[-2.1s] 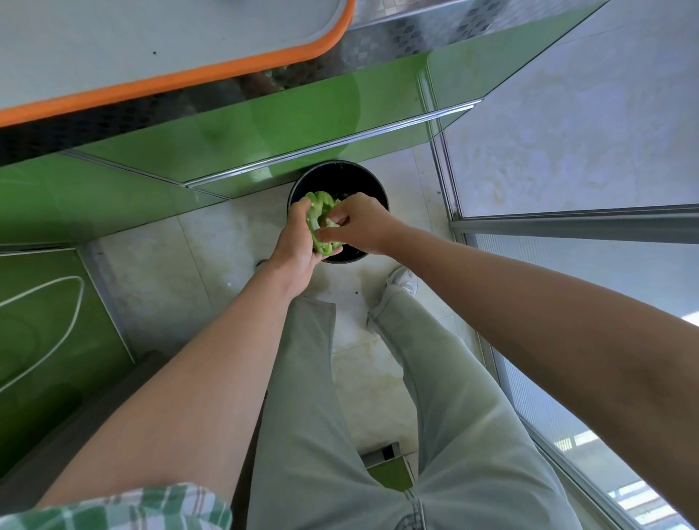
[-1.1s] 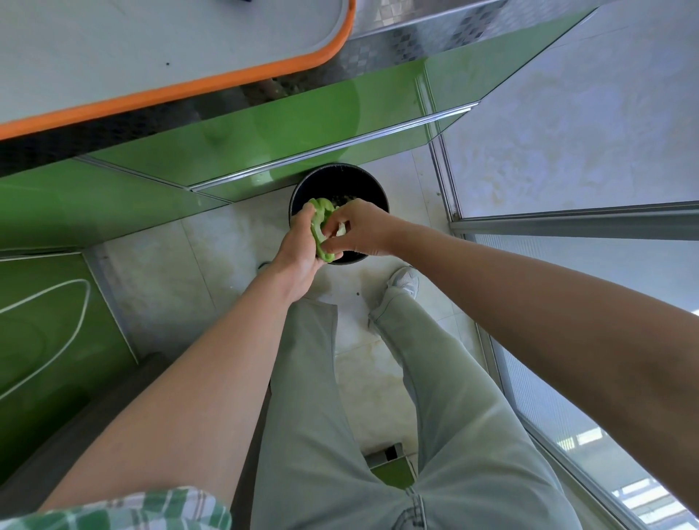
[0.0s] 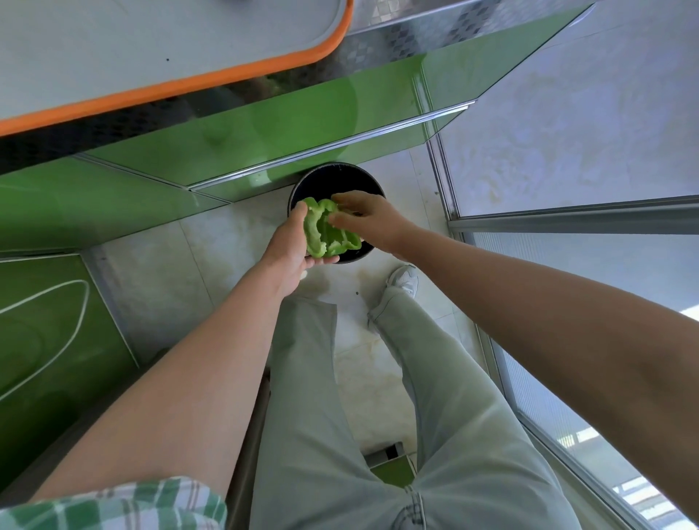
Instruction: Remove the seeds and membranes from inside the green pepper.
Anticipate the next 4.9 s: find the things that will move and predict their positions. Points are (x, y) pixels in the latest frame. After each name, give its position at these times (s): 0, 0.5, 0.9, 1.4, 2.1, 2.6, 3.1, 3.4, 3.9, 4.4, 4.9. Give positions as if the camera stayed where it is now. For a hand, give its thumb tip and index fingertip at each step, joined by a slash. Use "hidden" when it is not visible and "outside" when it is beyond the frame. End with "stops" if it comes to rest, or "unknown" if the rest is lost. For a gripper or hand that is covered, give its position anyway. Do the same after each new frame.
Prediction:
green bell pepper half: (329, 228) (343, 241) (322, 222) (328, 218) (315, 205) (325, 203) (322, 205) (318, 205) (322, 199) (323, 200) (331, 199)
left hand: (306, 203)/(327, 216) (322, 225)/(336, 231) (294, 221)/(299, 222) (316, 236)/(326, 217) (310, 200)/(292, 204) (330, 217)/(316, 202) (320, 215)/(309, 201) (315, 214)/(303, 201) (322, 211)/(310, 191) (317, 210)/(306, 189) (324, 208)/(318, 187)
right hand: (331, 219)/(331, 204) (351, 228)/(351, 225) (373, 210)/(360, 213) (323, 212)/(338, 211) (355, 217)/(341, 206) (331, 210)/(353, 208) (341, 211)/(349, 211) (352, 209)/(350, 215) (319, 199)/(337, 209) (345, 209)/(336, 210) (323, 194)/(330, 196)

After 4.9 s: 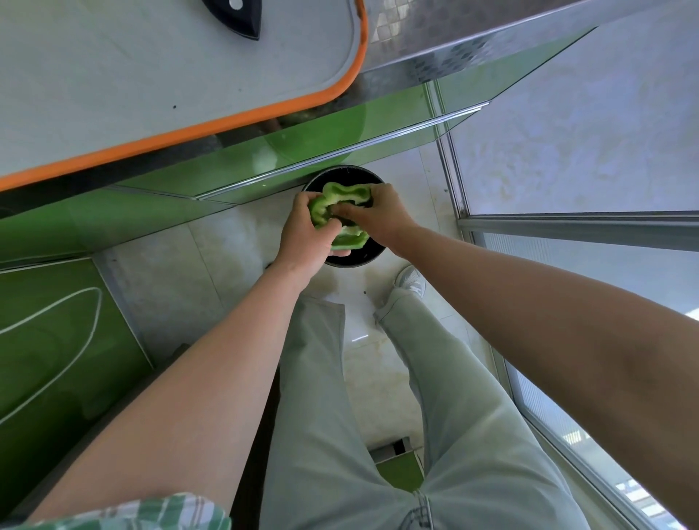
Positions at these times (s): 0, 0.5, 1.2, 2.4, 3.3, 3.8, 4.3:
green bell pepper half: (341, 214) (340, 219) (337, 217) (333, 221) (322, 213) (333, 219) (339, 220)
left hand: (333, 225)/(327, 203) (330, 229)/(324, 205) (323, 225)/(318, 199) (324, 225)/(317, 206) (317, 228)/(330, 226) (323, 229)/(335, 227) (322, 232)/(328, 227)
right hand: (332, 210)/(339, 210) (334, 218)/(346, 215) (352, 227)/(344, 220) (323, 201)/(331, 201) (337, 210)/(348, 198) (354, 208)/(357, 208) (347, 212)/(343, 197)

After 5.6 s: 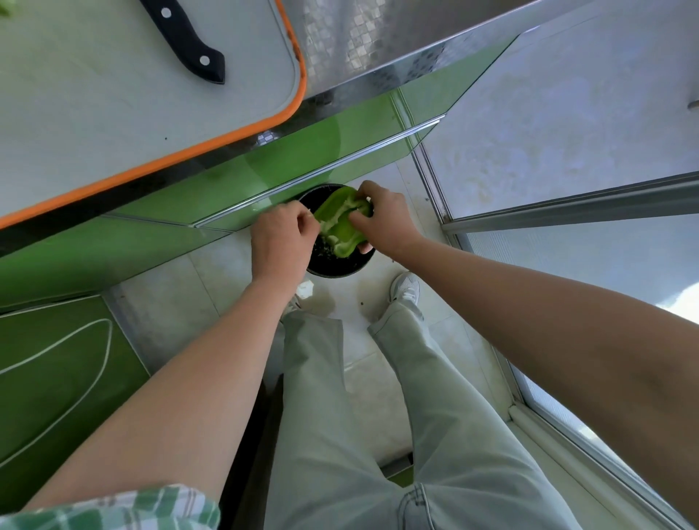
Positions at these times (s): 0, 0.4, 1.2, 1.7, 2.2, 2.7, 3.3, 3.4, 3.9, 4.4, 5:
green bell pepper half: (343, 220) (344, 228) (352, 222) (355, 220) (357, 219) (356, 222) (372, 209) (375, 210) (368, 213) (372, 207) (376, 200)
left hand: (308, 213)/(310, 222) (330, 218)/(322, 222) (332, 217)/(328, 223) (344, 211)/(339, 212) (331, 208)/(331, 209) (346, 202)/(337, 203) (312, 207)/(317, 228) (318, 201)/(320, 230) (344, 215)/(347, 218) (360, 193)/(351, 220) (339, 203)/(341, 212)
right hand: (358, 211)/(353, 205) (346, 218)/(353, 209) (357, 213)/(363, 201) (361, 209)/(364, 201) (365, 210)/(366, 202) (359, 213)/(362, 208) (388, 200)/(388, 193) (390, 202)/(391, 195) (384, 210)/(386, 195) (387, 202)/(393, 188) (390, 197)/(396, 180)

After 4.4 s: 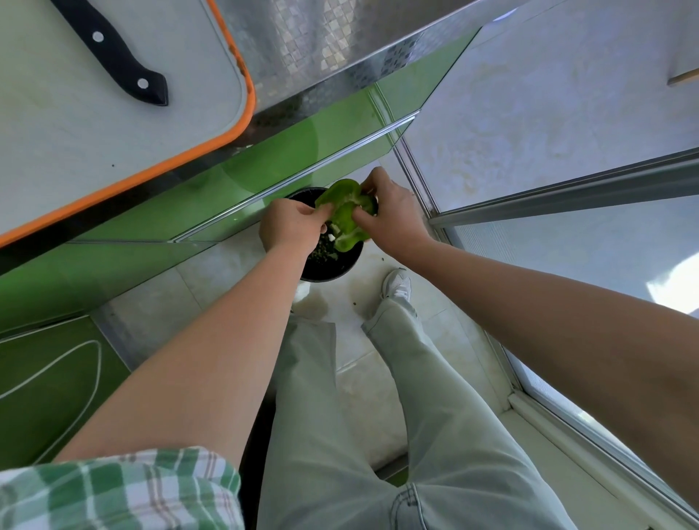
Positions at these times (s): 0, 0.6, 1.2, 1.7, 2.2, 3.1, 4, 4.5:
green bell pepper half: (345, 213) (349, 205) (345, 200) (342, 199) (322, 190) (324, 205) (310, 206) (300, 208)
left hand: (332, 199)/(326, 227) (313, 211)/(316, 220) (308, 191)/(314, 216) (331, 205)/(326, 179) (307, 195)/(308, 206) (297, 210)/(301, 167) (305, 204)/(312, 205) (303, 204)/(312, 204)
right hand: (360, 207)/(365, 192) (364, 202)/(369, 183) (356, 199)/(359, 177) (356, 198)/(345, 170) (353, 193)/(369, 148) (311, 189)/(321, 198) (311, 192)/(313, 154) (308, 205)/(305, 171)

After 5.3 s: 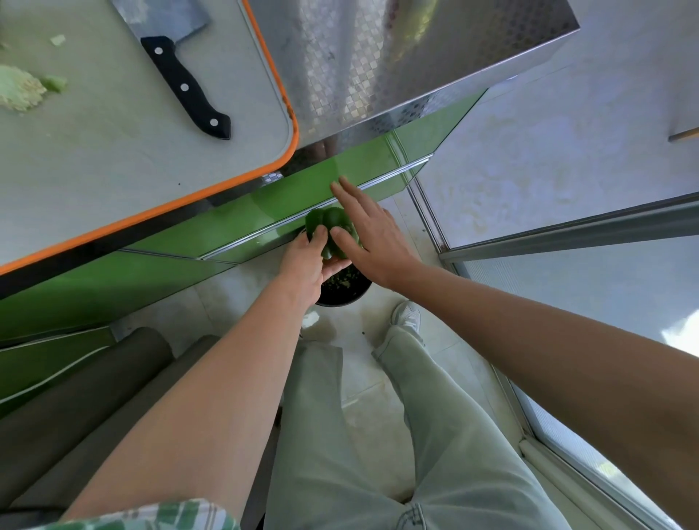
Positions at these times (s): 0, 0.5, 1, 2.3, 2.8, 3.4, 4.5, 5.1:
green bell pepper half: (330, 229) (324, 233) (328, 236) (335, 235) (341, 231) (321, 231) (319, 230) (314, 230)
left hand: (324, 227)/(332, 227) (322, 228)/(330, 227) (320, 232)/(324, 233) (330, 224)/(324, 224) (332, 222)/(326, 229) (313, 223)/(298, 231) (311, 219)/(292, 228) (301, 219)/(289, 228)
right hand: (332, 226)/(331, 193) (331, 230)/(327, 210) (343, 211)/(353, 215) (357, 228)/(347, 220) (344, 222)/(345, 218) (348, 218)/(346, 217) (345, 237)/(344, 235) (353, 240)/(334, 241)

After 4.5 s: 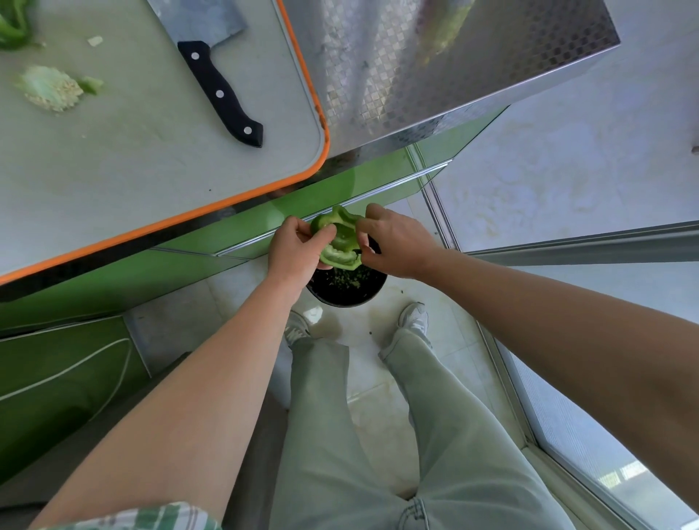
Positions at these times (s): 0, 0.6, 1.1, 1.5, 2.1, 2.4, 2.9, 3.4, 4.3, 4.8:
green bell pepper half: (340, 237) (335, 236) (329, 233) (334, 234) (330, 233) (337, 234) (335, 237) (320, 236) (352, 237) (362, 236)
left hand: (332, 225)/(313, 233) (322, 225)/(310, 233) (318, 227)/(305, 233) (320, 229)/(311, 234) (319, 229)/(306, 234) (326, 230)/(310, 236) (325, 232)/(307, 236) (308, 233)/(301, 233) (318, 245)/(317, 240) (334, 232)/(333, 243)
right hand: (365, 245)/(364, 242) (373, 248)/(354, 248) (341, 235)/(358, 229) (340, 228)/(340, 229) (342, 237)/(343, 236) (344, 232)/(349, 235) (368, 239)/(352, 242) (383, 238)/(360, 227) (364, 221)/(358, 227) (370, 218)/(367, 227)

